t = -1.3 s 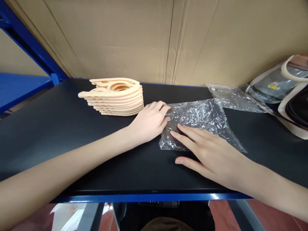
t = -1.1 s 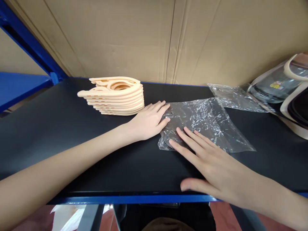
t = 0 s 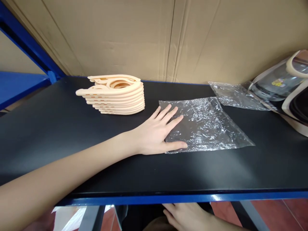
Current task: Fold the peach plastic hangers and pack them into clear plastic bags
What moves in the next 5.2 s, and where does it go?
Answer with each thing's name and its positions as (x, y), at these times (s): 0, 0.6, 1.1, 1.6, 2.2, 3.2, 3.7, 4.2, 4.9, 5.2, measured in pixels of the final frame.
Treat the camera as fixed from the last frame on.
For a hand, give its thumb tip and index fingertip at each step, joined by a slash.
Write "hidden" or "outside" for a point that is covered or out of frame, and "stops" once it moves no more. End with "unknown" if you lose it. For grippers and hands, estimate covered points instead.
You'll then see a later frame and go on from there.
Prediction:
clear plastic bag: (201, 124) (201, 124) (202, 125) (194, 120) (190, 121) (183, 121) stops
peach folding hanger: (111, 84) (111, 84) (111, 84) (111, 84) (111, 84) (111, 84) (110, 82) (111, 57) (183, 98) (181, 104)
left hand: (185, 148)/(182, 117) (184, 149)/(182, 117) (184, 149)/(182, 117) (185, 161)/(181, 116) (179, 152)/(181, 119) (98, 91)/(92, 59) (102, 87)/(103, 68) unknown
right hand: (164, 214)/(162, 205) (160, 203)/(161, 203) (167, 196)/(164, 197) (197, 216)/(180, 203) (201, 131)/(190, 115) (141, 94)/(136, 65) (112, 83)/(107, 58) (117, 79)/(106, 35) (184, 117)/(186, 86) (181, 120)/(183, 91)

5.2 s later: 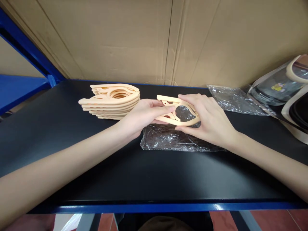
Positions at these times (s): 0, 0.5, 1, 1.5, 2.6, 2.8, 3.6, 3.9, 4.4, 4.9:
clear plastic bag: (179, 130) (179, 130) (181, 128) (183, 133) (186, 136) (185, 136) (185, 135) (184, 135) (182, 132) (179, 132)
peach folding hanger: (177, 111) (197, 109) (217, 116) (208, 117) (177, 118) (173, 118) (167, 119) (166, 119) (165, 117) (165, 115)
left hand: (179, 109)/(178, 110) (173, 123)/(173, 108) (170, 137)/(166, 113) (174, 144)/(166, 112) (170, 136)/(174, 119) (170, 137)/(173, 120) (167, 128)/(172, 115) (167, 130)/(172, 128) (167, 128)/(172, 127) (121, 103)/(129, 69)
right hand: (176, 127)/(178, 99) (197, 123)/(196, 95) (219, 125)/(212, 100) (210, 128)/(204, 103) (196, 124)/(195, 106) (195, 123)/(193, 106) (195, 123)/(189, 107) (195, 126)/(187, 110) (197, 125)/(187, 110) (205, 113)/(201, 104)

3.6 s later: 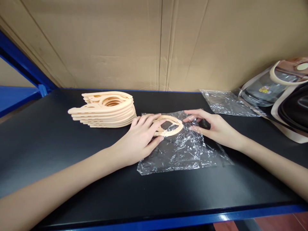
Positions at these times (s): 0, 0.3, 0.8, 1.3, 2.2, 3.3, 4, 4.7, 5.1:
clear plastic bag: (181, 141) (180, 140) (178, 137) stops
peach folding hanger: (103, 103) (103, 103) (103, 103) (103, 103) (106, 98) (183, 139) (211, 129) (189, 143) (175, 144)
left hand: (162, 135)/(167, 121) (163, 136)/(168, 134) (162, 135)/(168, 133) (113, 112)/(122, 78) (94, 109)/(97, 84) (180, 160)/(175, 123) (167, 151)/(172, 126) (169, 166)/(171, 127) unknown
right hand: (191, 128)/(184, 112) (191, 131)/(182, 115) (192, 130)/(182, 116) (199, 117)/(194, 109) (199, 119)/(193, 111) (187, 154)/(181, 122) (209, 138)/(201, 114) (207, 146)/(193, 122) (197, 145)/(184, 124)

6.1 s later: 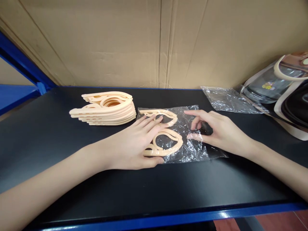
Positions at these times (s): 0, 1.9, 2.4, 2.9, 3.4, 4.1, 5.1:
peach folding hanger: (103, 103) (106, 102) (169, 112) (177, 128) (175, 128) (213, 103) (186, 124)
left hand: (163, 160)/(169, 127) (96, 113)/(98, 89) (160, 130)/(156, 95) (170, 143)/(174, 112) (169, 141)/(173, 113) (167, 139)/(169, 107) (166, 140)/(166, 118)
right hand: (189, 137)/(183, 115) (197, 122)/(192, 115) (202, 117)/(192, 115) (197, 125)/(188, 110) (196, 128)/(189, 108) (210, 116)/(212, 84) (191, 136)/(185, 108)

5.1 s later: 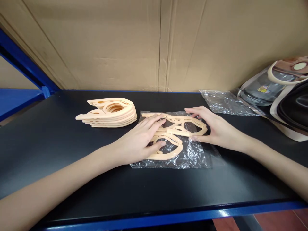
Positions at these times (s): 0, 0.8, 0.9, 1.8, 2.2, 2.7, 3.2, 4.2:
clear plastic bag: (173, 140) (175, 140) (175, 140) (172, 139) (171, 138) (171, 138) (178, 136) (175, 136)
peach folding hanger: (185, 126) (169, 124) (167, 124) (158, 122) (157, 122) (157, 122) (163, 121) (161, 119)
left hand: (166, 142)/(166, 120) (166, 142)/(167, 121) (166, 142)/(167, 121) (168, 147)/(171, 121) (119, 120)/(121, 88) (161, 132)/(163, 114) (151, 126)/(147, 132) (160, 143)/(169, 134)
right hand: (190, 138)/(184, 110) (186, 129)/(184, 110) (186, 126)/(183, 109) (184, 131)/(175, 110) (191, 122)/(186, 110) (187, 136)/(178, 113) (190, 130)/(182, 111) (190, 131)/(179, 115)

